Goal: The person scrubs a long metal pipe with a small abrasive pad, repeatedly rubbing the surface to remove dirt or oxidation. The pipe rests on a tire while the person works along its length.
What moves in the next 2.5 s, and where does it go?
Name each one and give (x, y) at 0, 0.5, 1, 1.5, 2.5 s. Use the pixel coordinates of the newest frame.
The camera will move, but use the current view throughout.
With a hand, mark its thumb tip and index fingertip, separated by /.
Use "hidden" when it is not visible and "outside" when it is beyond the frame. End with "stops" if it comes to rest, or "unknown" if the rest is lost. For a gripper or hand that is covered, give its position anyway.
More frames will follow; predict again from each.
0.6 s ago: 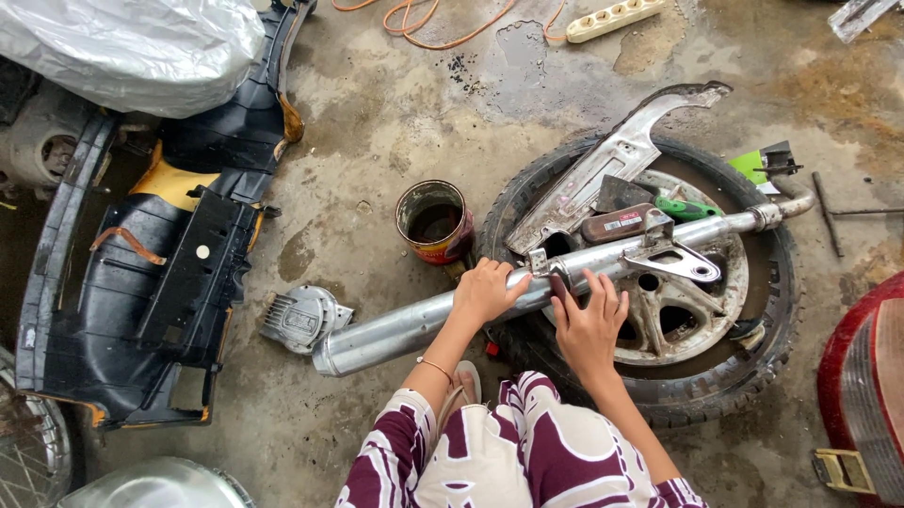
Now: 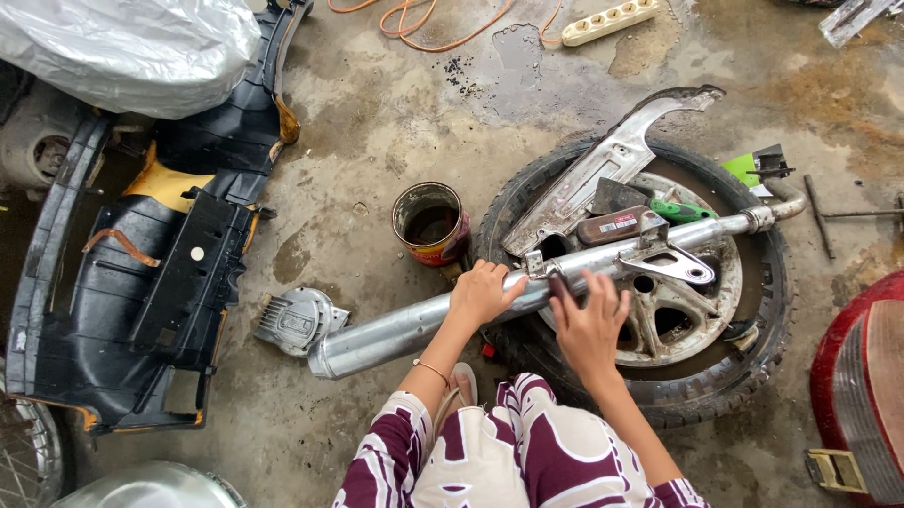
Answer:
right hand: (551, 299)/(560, 291) (543, 305)/(544, 284) (554, 300)/(561, 287) (569, 292)/(577, 281) (554, 298)/(560, 283)

